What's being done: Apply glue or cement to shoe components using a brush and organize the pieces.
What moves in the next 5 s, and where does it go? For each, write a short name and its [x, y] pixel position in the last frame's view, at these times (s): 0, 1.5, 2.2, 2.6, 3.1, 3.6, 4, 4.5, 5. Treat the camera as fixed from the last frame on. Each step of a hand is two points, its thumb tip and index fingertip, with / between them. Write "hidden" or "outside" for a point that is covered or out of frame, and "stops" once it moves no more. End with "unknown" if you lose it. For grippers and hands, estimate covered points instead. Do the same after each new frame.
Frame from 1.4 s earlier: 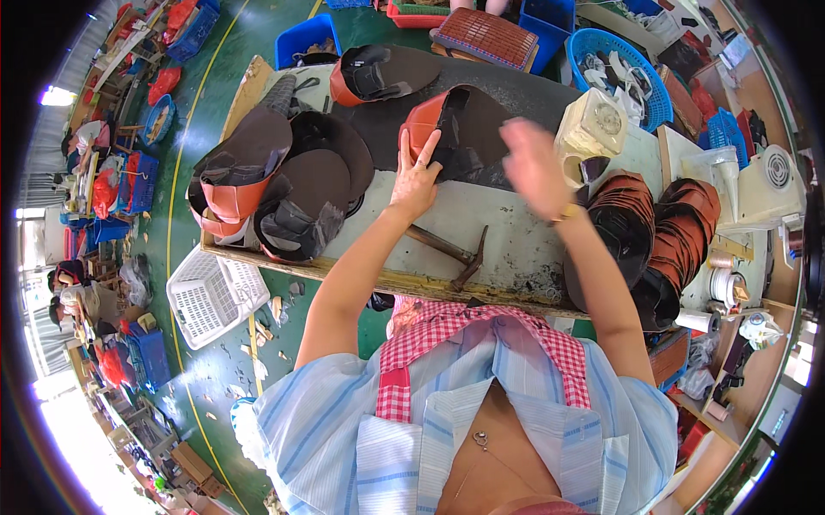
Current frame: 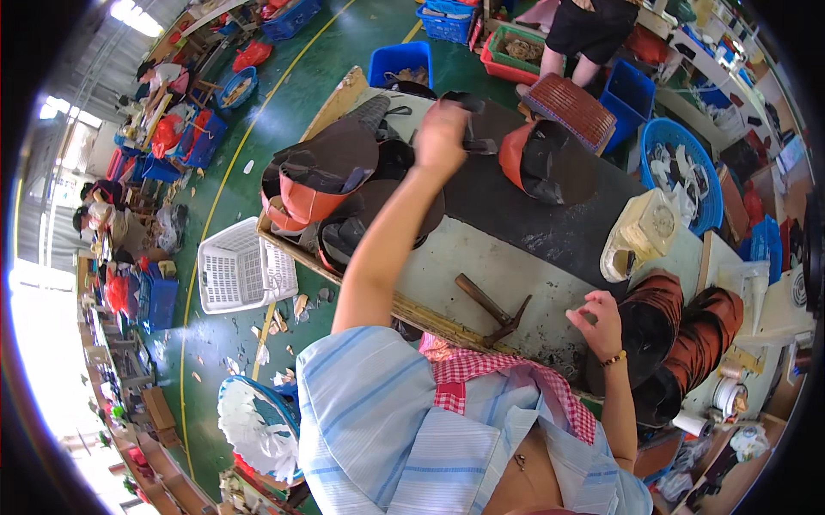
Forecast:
brown leather shoe upper with orange heel: [393, 162] [517, 239] [530, 245] [533, 204] [529, 204] [531, 202] [534, 203] [486, 142] [499, 172]
dark flat glue brush: hidden [569, 248] [629, 249] [630, 271] [615, 279] [581, 258] [549, 239] [628, 263] [621, 268]
left hand: [456, 137]/[467, 115] [530, 208]/[530, 200] [541, 211]/[552, 190] [487, 206]/[510, 178] [499, 242]/[498, 235] [514, 243]/[510, 243] [512, 242]/[509, 242] [460, 171]/[452, 163] [439, 146]/[442, 139]
right hand: [573, 307]/[585, 307] [574, 246]/[570, 236] [631, 247]/[628, 248] [625, 266]/[628, 266] [632, 267]/[622, 278] [601, 248]/[590, 257] [558, 228]/[561, 228] [642, 254]/[632, 259] [634, 259]/[625, 267]

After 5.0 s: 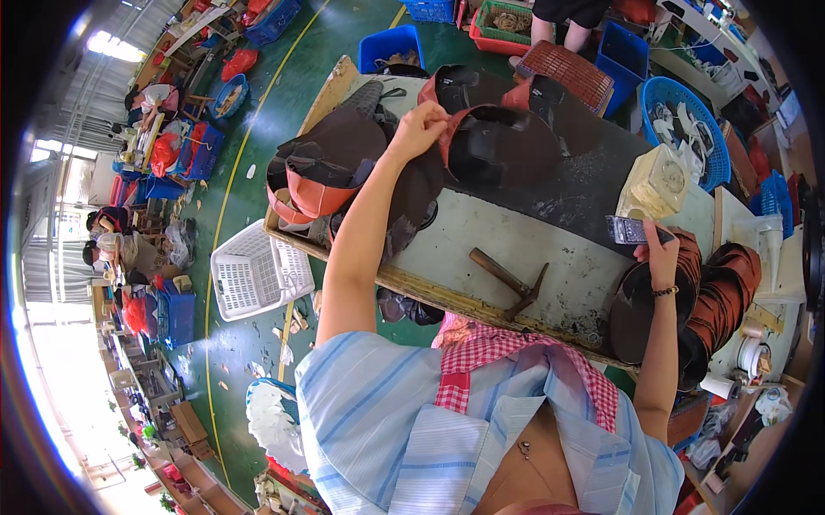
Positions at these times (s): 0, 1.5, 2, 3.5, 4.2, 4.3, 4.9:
brown leather shoe upper with orange heel: [415, 193] [542, 225] [535, 232] [563, 184] [564, 181] [557, 181] [567, 175]
dark flat glue brush: [634, 230] [648, 236] [576, 216] [559, 214] [558, 215] [561, 230] [612, 222]
left hand: [436, 125]/[438, 118] [545, 182]/[560, 156] [543, 198]/[562, 162] [527, 199]/[520, 199] [529, 201]/[522, 199] [521, 207]/[514, 201] [642, 200]/[666, 155]
right hand: [646, 220]/[638, 229] [649, 231]/[649, 230] [571, 221]/[577, 214] [557, 207]/[556, 213] [553, 206]/[552, 213] [575, 212]/[564, 228] [597, 245]/[601, 245]

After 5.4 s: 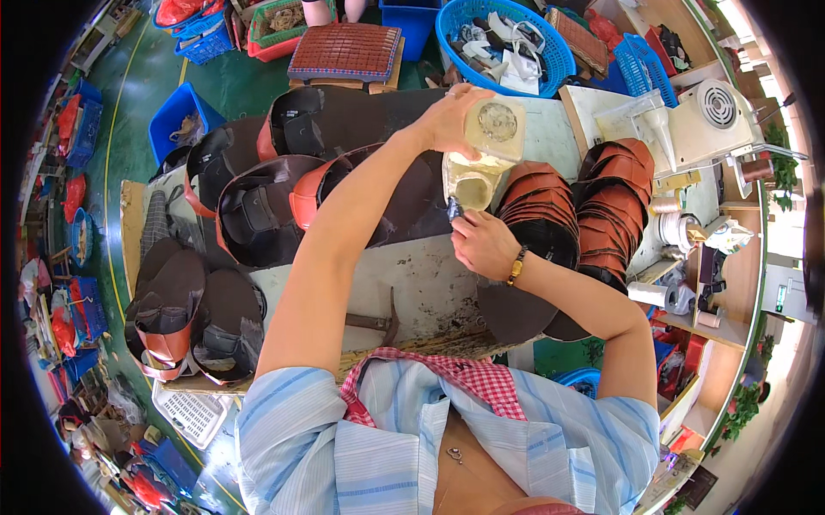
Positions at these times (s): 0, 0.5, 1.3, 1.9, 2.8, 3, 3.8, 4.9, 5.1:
dark flat glue brush: [455, 210] [507, 202] [541, 195] [467, 204] [467, 204] [467, 204] [467, 204] [467, 204] hidden
cream plastic glue pot: [483, 151] [475, 156] [474, 159] [462, 167] [458, 157] stops
white plastic cone: hidden hidden hidden hidden [498, 71] [495, 74] [530, 33] [505, 190] [459, 211]
left hand: [475, 158]/[492, 94] [468, 150]/[491, 93] [469, 151]/[486, 96] [452, 168]/[469, 104] [437, 200]/[436, 113] [440, 205]/[439, 119] [424, 165]/[425, 89] [443, 155]/[427, 112] [448, 167]/[453, 124]
right hand: [459, 249]/[466, 244] [510, 236]/[518, 234] [517, 196]/[522, 195] [514, 151]/[517, 145] [488, 84]/[484, 85] [485, 84]/[481, 84] [563, 18]/[559, 20] [551, 136]/[542, 158] [462, 181]/[463, 196]

